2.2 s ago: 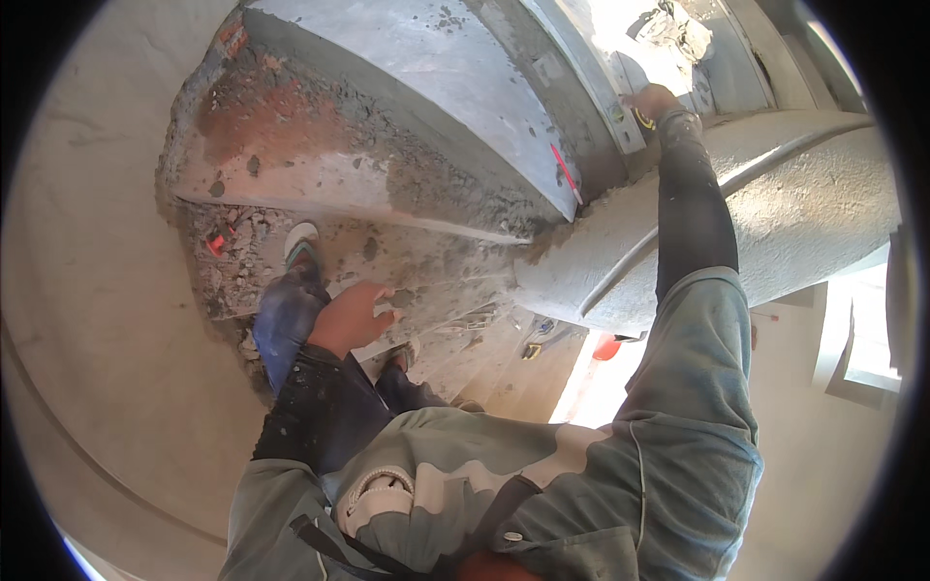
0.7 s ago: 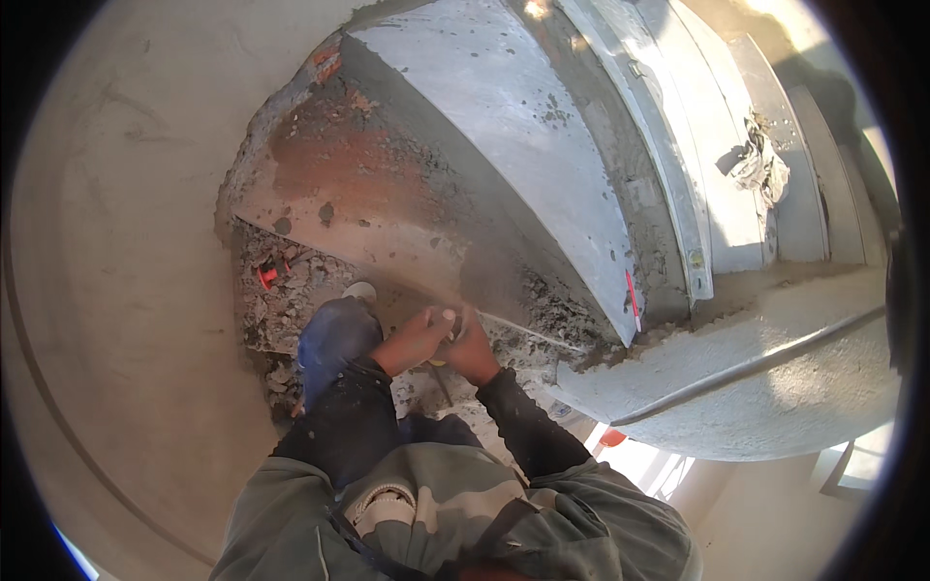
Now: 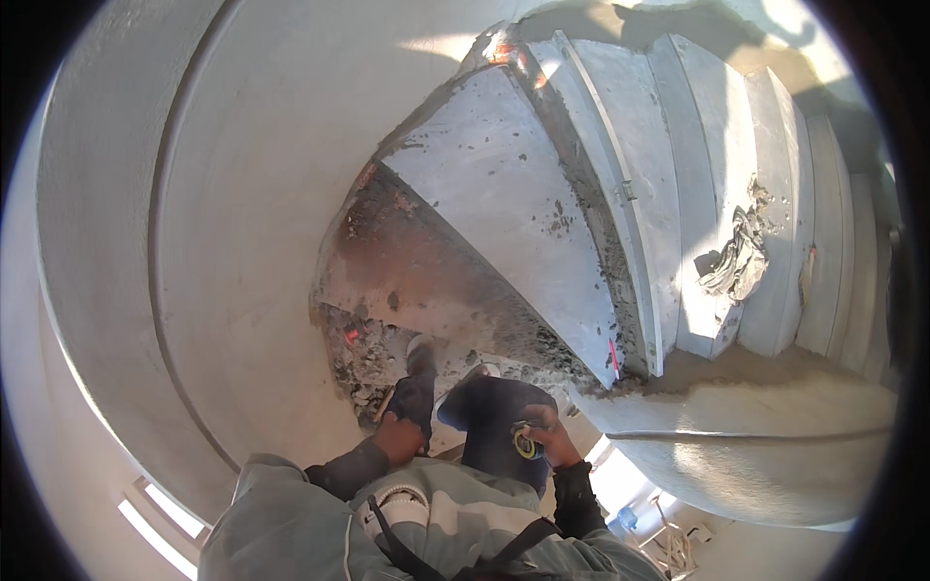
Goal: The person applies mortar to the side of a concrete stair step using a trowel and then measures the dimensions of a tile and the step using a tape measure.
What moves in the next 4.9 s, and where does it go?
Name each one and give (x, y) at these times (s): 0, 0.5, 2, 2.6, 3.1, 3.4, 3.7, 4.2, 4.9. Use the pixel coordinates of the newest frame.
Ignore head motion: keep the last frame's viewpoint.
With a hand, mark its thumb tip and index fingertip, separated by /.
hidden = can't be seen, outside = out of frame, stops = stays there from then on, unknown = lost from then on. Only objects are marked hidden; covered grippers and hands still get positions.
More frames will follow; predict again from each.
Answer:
black and yellow tape measure: (526, 442) (571, 346) (616, 196) (604, 184) (593, 173) (591, 172) (589, 173) (595, 176) (595, 178)
left hand: (415, 449)/(415, 447) (476, 369)/(477, 364) (513, 88)/(510, 86) (515, 75)/(509, 73) (515, 70)/(507, 69) stops
right hand: (525, 433)/(527, 409) (562, 368)/(571, 314) (593, 187)/(610, 174) (579, 175)/(597, 164) (572, 165)/(591, 158) stops

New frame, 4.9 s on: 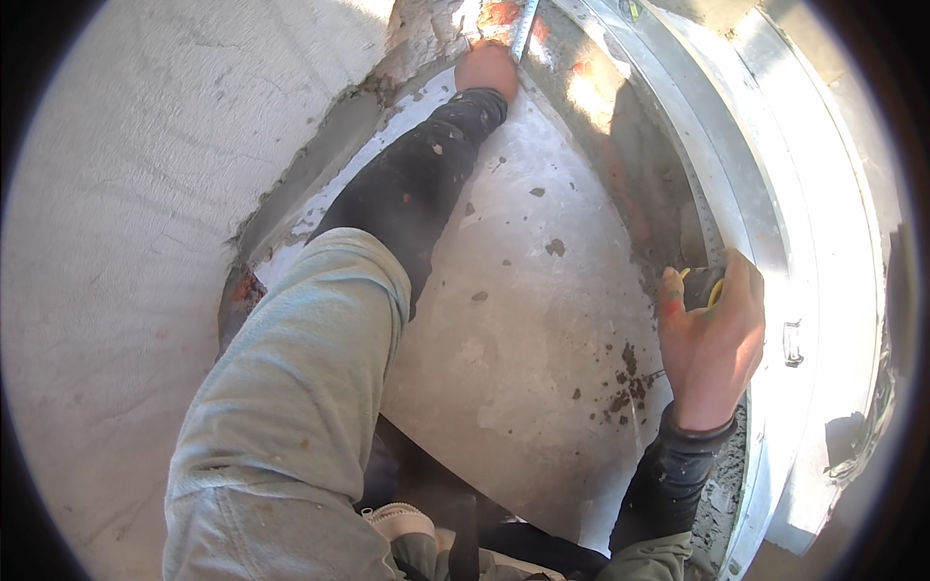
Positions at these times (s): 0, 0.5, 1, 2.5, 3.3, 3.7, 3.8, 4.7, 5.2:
black and yellow tape measure: (703, 288) (700, 289) (698, 287) outside outside outside outside outside outside
left hand: (510, 57)/(502, 57) (507, 54)/(500, 55) (510, 53)/(499, 53) (682, 518)/(681, 510) (674, 513)/(673, 501) (674, 510)/(673, 499) (675, 512)/(674, 501) stops
right hand: (684, 285)/(727, 257) (682, 289)/(725, 258) (682, 287)/(724, 256) outside outside outside outside (592, 577)/outside (592, 576)/outside

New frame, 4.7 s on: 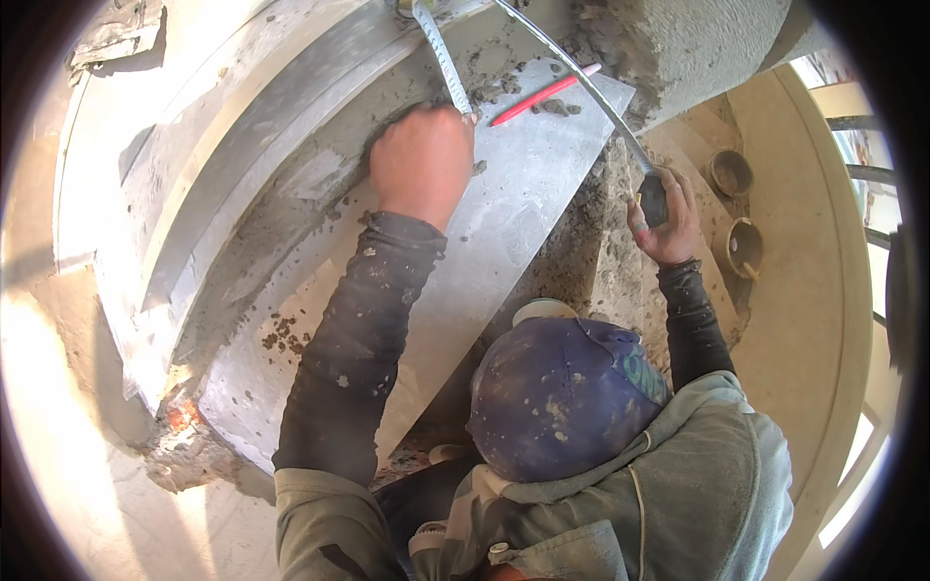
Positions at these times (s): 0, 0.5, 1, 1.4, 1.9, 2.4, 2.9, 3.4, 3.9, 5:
black and yellow tape measure: (654, 199) (651, 201) (649, 195) (653, 198) (664, 202) (666, 200) (663, 196) (565, 279) (319, 420) outside
left hand: (469, 124)/(449, 138) (470, 124)/(452, 134) (475, 120)/(452, 132) (471, 118)/(453, 131) (492, 105)/(478, 114) (496, 97)/(483, 107) (500, 102)/(483, 114) (304, 398)/(296, 396) (297, 427)/(287, 415) outside/(452, 578)
right hand: (639, 201)/(658, 169) (637, 201)/(658, 168) (634, 199)/(656, 165) (637, 200)/(658, 167) (649, 202)/(669, 172) (648, 203)/(670, 174) (644, 198)/(667, 167) (625, 236)/(610, 171) (409, 396)/(307, 333) (518, 294)/(505, 259)

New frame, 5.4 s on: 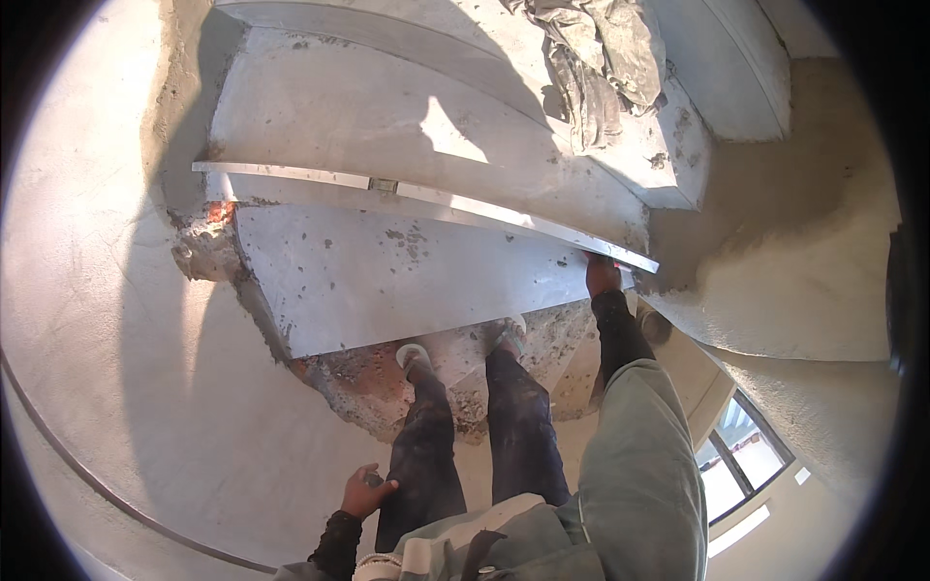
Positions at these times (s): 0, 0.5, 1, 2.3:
black and yellow tape measure: (373, 481) (356, 461) hidden hidden
red pencil: (603, 272) (592, 289) (615, 521) (506, 566)
left hand: (395, 484)/(376, 466) (381, 472)/(363, 447) (321, 450)/(301, 416) (353, 409)/(339, 361)
right hand: (595, 259)/(598, 250) (579, 290)/(583, 288) (594, 513)/(602, 508) (496, 557)/(496, 559)

